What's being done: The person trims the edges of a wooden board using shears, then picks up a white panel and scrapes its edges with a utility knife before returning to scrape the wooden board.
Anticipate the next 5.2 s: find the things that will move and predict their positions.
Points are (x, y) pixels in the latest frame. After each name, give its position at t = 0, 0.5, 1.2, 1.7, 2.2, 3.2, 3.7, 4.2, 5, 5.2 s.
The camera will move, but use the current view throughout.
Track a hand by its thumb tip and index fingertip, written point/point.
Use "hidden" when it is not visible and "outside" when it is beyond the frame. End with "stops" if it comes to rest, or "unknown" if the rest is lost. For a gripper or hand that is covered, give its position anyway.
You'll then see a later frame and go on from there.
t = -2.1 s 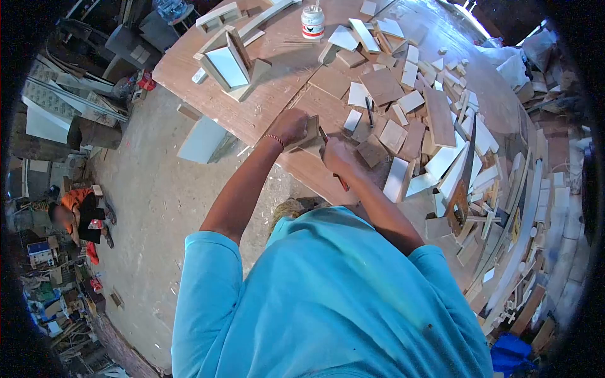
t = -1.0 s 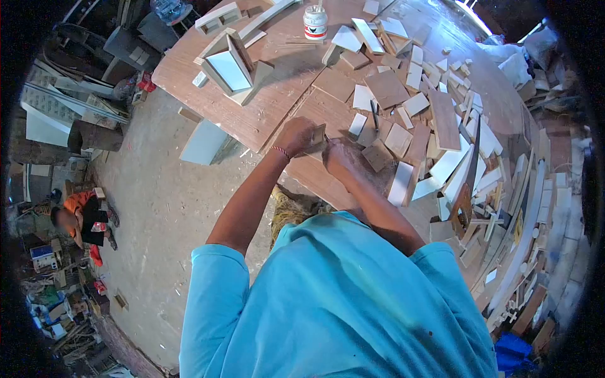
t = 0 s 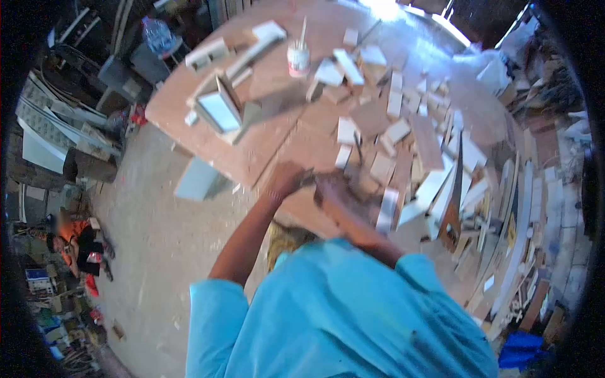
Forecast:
right hand: (321, 176)/(320, 171) (321, 187)/(322, 192) (321, 194)/(325, 195) (312, 186)/(313, 186) (316, 194)/(317, 194) (320, 192)/(321, 191) (317, 187)/(319, 187) (319, 186)/(320, 187) (315, 185)/(317, 184) (314, 191)/(319, 196)

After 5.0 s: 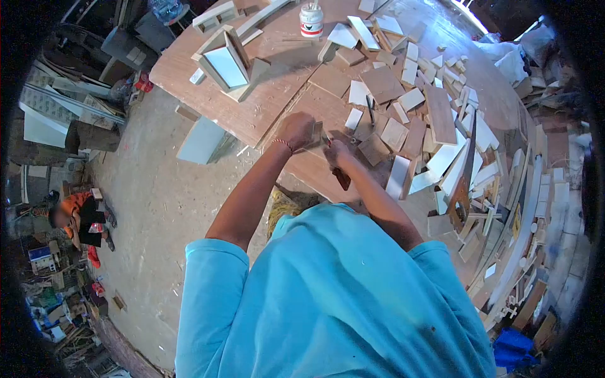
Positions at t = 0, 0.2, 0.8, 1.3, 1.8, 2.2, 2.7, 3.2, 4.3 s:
red utility knife: (334, 157) (331, 158) (334, 154) (328, 148) (331, 157) (328, 143) (330, 156) (334, 155) (336, 160)
right hand: (323, 146)/(325, 146) (323, 151)/(327, 156) (327, 144)/(327, 149) (323, 146)/(326, 145) (326, 149)/(328, 154) (323, 144)/(318, 139) (324, 147)/(327, 146) (330, 143)/(327, 143) (327, 151)/(329, 159)

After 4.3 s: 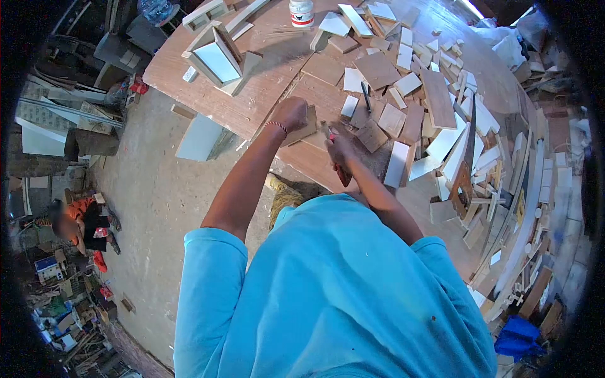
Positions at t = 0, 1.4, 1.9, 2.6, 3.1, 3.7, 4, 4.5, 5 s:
red utility knife: (333, 148) (337, 151) (324, 130) (334, 139) (329, 147) (326, 137) (328, 142) (330, 151) (327, 142)
left hand: (299, 118)/(298, 114) (297, 115)/(295, 111) (299, 120)/(298, 115) (299, 119)/(297, 113) (299, 120)/(298, 117) (302, 121)/(299, 119) (307, 122)/(302, 120) (301, 120)/(300, 118) (310, 126)/(304, 124)
right hand: (323, 140)/(326, 148) (327, 150)/(333, 149) (324, 130)/(323, 127) (328, 135)/(334, 133) (325, 154)/(331, 145) (326, 139)/(327, 141) (329, 145)/(335, 149) (324, 146)/(326, 147) (318, 150)/(324, 146)

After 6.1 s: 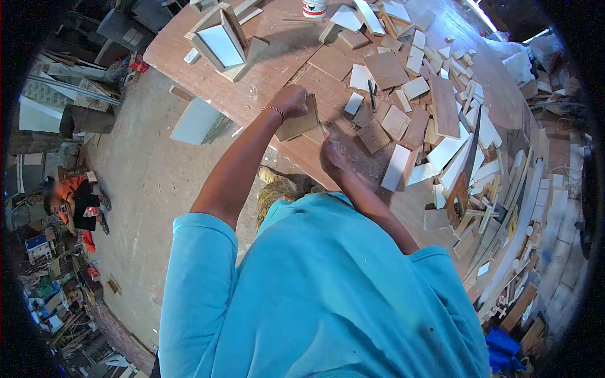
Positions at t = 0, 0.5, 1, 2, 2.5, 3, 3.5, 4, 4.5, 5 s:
small wooden board with one white face: (300, 120) (304, 119) (304, 120) (313, 122) (295, 123) (288, 140) (286, 145) (290, 147) (288, 141) (305, 130)
red utility knife: (327, 138) (327, 143) (326, 141) (326, 139) (334, 151) (348, 125) (345, 115) (350, 114) (350, 122) (350, 126)
left hand: (300, 109)/(298, 105) (300, 112)/(300, 108) (301, 111)/(300, 109) (306, 119)/(303, 116) (295, 115)/(290, 108) (279, 130)/(279, 124) (274, 134)/(274, 124) (277, 138)/(276, 127) (287, 129)/(285, 119) (303, 122)/(309, 111)
right hand: (324, 143)/(329, 142) (320, 136)/(328, 134) (323, 144)/(330, 143) (325, 142)/(328, 145) (328, 148)/(335, 152) (335, 124)/(340, 124) (327, 120)/(334, 111) (333, 118)/(340, 112) (339, 126)/(346, 118) (341, 127)/(349, 121)

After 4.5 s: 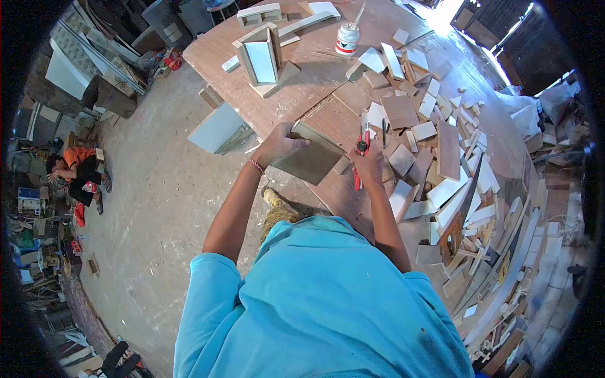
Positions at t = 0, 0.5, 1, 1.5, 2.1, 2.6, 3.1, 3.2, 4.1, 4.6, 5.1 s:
small wooden board with one white face: (307, 154) (322, 149) (327, 146) (328, 144) (330, 146) stops
red utility knife: (362, 149) (361, 154) (351, 167) (348, 165) (346, 162) (346, 160) (345, 163) (345, 163) (346, 160) (346, 171) (349, 171)
left hand: (309, 143)/(308, 135) (322, 141)/(329, 133) (329, 139)/(331, 135) (327, 139)/(328, 135) (328, 140)/(330, 136) (327, 139)/(329, 136) (328, 141)/(329, 137) (328, 141)/(329, 137) (333, 143)/(333, 141) stops
right hand: (352, 151)/(359, 145) (353, 153)/(361, 150) (347, 163)/(350, 166) (346, 161)/(350, 162) (347, 160)/(347, 164) (346, 160)/(347, 162) (343, 162)/(346, 169) (345, 159)/(348, 167) (344, 159)/(347, 160) (343, 164)/(346, 167) (344, 161)/(345, 168)

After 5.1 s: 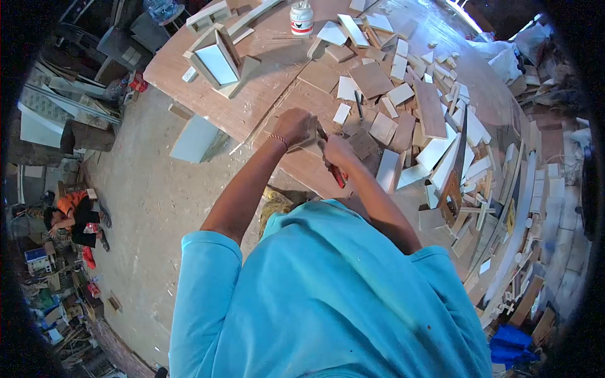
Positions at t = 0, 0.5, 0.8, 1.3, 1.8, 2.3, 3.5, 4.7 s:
small wooden board with one white face: (306, 134) (309, 135) (298, 144) (237, 160) (144, 244) (153, 331) outside (148, 248)
red utility knife: (329, 153) (326, 151) (331, 151) (253, 149) (144, 216) (138, 319) (141, 374) (141, 210)
left hand: (305, 128)/(303, 124) (309, 132)/(306, 128) (297, 135)/(293, 129) (239, 170)/(233, 155) (178, 260)/(149, 248) (166, 326)/(159, 319) outside/(175, 372) (171, 266)/(152, 245)
right hand: (321, 144)/(325, 151) (324, 145)/(327, 146) (322, 137)/(325, 147) (230, 141)/(243, 143) (134, 228)/(147, 223) (142, 332)/(143, 319) outside/(150, 376) (131, 229)/(137, 218)

